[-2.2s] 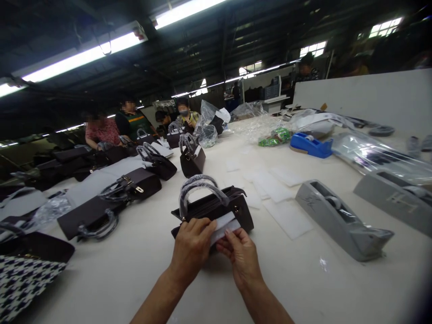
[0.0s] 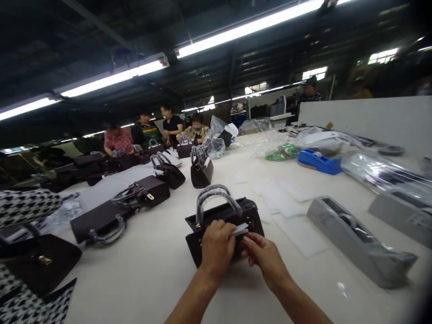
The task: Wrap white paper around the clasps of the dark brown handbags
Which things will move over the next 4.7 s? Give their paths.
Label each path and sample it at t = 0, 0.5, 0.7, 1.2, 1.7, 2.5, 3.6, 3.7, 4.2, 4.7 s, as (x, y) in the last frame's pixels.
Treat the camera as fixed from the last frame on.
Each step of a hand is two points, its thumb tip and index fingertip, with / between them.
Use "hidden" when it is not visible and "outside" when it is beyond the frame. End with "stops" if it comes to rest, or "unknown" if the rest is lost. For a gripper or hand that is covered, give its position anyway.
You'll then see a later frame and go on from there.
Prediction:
piece of clear tape: hidden hidden hidden hidden hidden hidden (405, 268) (413, 284) (248, 242) (242, 236)
right hand: (244, 236)/(243, 236) (243, 229)/(245, 239) (243, 231)/(246, 239) (244, 231)/(244, 240) (248, 232)/(245, 239) (404, 235)/(408, 239) (410, 274)/outside (400, 279)/(419, 294) (251, 243)/(251, 246) (245, 237)/(246, 243)

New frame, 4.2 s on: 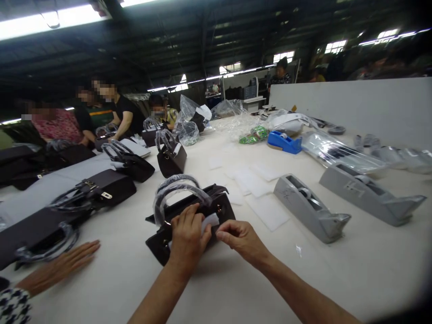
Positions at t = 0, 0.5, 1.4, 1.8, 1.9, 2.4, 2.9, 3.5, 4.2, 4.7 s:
dark brown handbag with plastic-wrapped handles: (192, 221) (191, 220) (194, 218) (197, 217) (199, 216) (200, 219) (201, 217) (201, 219) (194, 227) (188, 227)
white wrapping paper: (206, 222) (205, 222) (206, 221) (207, 220) (208, 219) (208, 219) (208, 219) (208, 222) (196, 232) (185, 239)
piece of clear tape: (215, 234) (211, 227) (214, 226) (216, 225) (215, 223) (217, 222) (217, 220) (216, 222) hidden hidden
left hand: (206, 223)/(204, 220) (206, 224)/(204, 220) (209, 218)/(205, 220) (211, 217)/(207, 218) (212, 216)/(207, 218) (211, 217)/(208, 215) (212, 215)/(209, 217) (211, 217)/(209, 219) (183, 213)/(196, 215) (169, 250)/(171, 239)
right hand: (218, 234)/(219, 237) (214, 228)/(215, 233) (216, 227)/(215, 226) (217, 226)/(216, 226) (216, 225)/(215, 222) (218, 224)/(215, 223) (218, 220)/(217, 219) (219, 222)/(214, 230) (208, 220)/(211, 226) (204, 248)/(192, 247)

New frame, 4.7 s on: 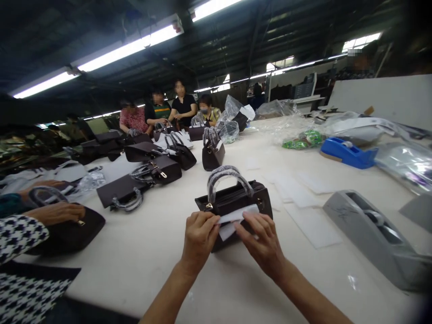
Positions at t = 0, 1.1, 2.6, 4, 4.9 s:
white wrapping paper: (231, 221) (221, 220) (232, 217) (237, 216) (236, 216)
right hand: (246, 234)/(238, 229) (231, 219)/(224, 216) (226, 223)/(228, 223) (233, 222)/(233, 222) (236, 228)/(237, 222)

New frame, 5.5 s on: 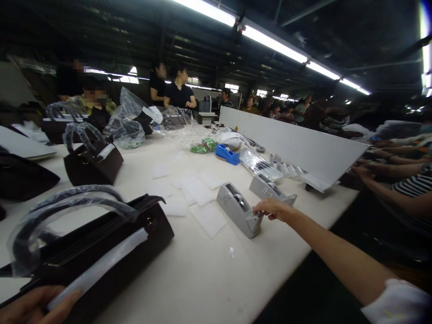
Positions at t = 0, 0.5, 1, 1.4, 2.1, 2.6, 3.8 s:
dark brown handbag with plastic-wrapped handles: hidden hidden (97, 260) (99, 259) (99, 254) (97, 254) (112, 256)
white wrapping paper: hidden hidden (103, 264) (105, 267) (103, 269) (103, 268) (109, 270)
piece of clear tape: hidden (266, 219) (247, 241) (79, 320) (75, 303) (77, 297) (80, 306)

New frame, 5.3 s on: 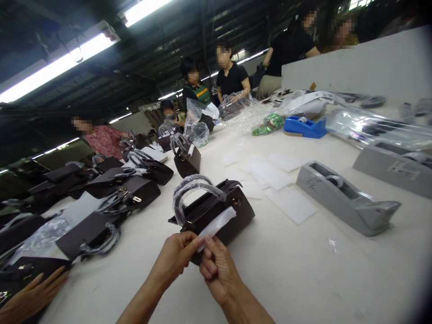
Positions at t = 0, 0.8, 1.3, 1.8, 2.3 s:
dark brown handbag with plastic-wrapped handles: (215, 217) (209, 216) (207, 217) (208, 232) (206, 227)
white wrapping paper: (217, 224) (217, 217) (212, 220) (203, 233) (199, 230)
left hand: (204, 237)/(199, 252) (210, 223)/(208, 219) (208, 229)/(206, 223) (159, 236)/(176, 224) (171, 229)/(173, 222)
right hand: (209, 237)/(207, 246) (231, 214)/(229, 204) (228, 215)/(228, 207) (235, 204)/(228, 201) (234, 218)/(238, 190)

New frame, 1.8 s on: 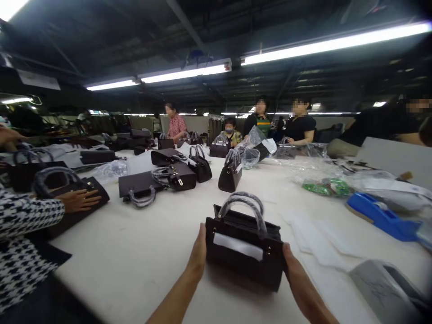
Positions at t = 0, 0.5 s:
left hand: (204, 222)/(214, 221) (214, 223)/(212, 218)
right hand: (284, 243)/(271, 234) (278, 255)/(285, 230)

